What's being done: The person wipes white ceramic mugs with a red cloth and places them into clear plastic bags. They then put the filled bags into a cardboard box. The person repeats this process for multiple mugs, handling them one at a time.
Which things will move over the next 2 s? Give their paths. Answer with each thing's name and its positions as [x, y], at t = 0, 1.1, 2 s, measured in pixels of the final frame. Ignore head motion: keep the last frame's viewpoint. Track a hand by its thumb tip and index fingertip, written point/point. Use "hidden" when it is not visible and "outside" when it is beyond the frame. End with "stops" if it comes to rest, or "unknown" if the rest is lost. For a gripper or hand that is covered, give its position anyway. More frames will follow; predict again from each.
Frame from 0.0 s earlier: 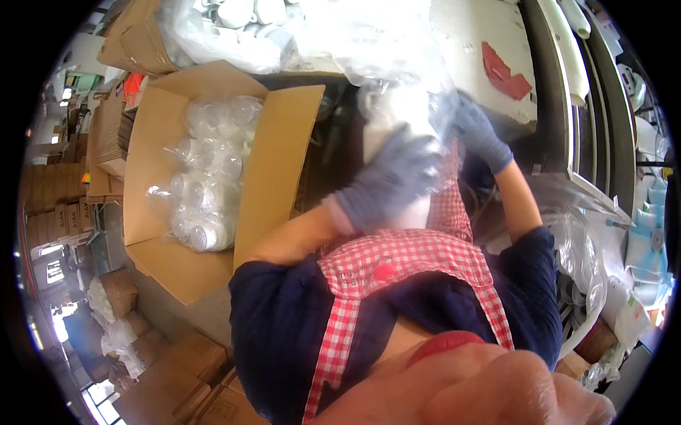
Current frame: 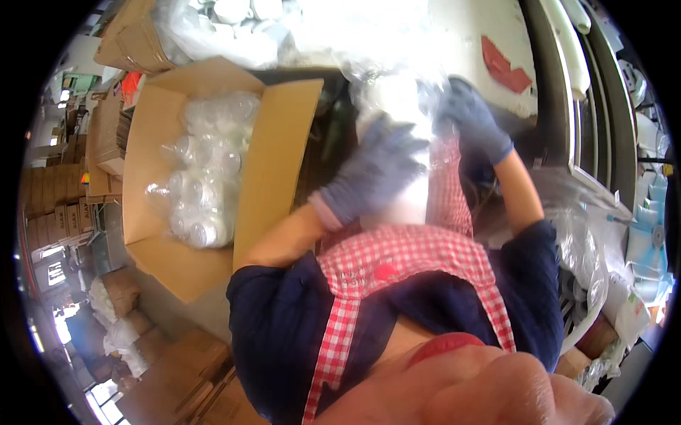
white mug in clear plastic bag: [398, 136] [331, 185] [194, 199]
left hand: [411, 180]/[419, 166] [301, 174]/[326, 140] [214, 207]/[212, 205]
right hand: [445, 119]/[439, 103] [381, 155]/[372, 123] [566, 22]/[577, 17]

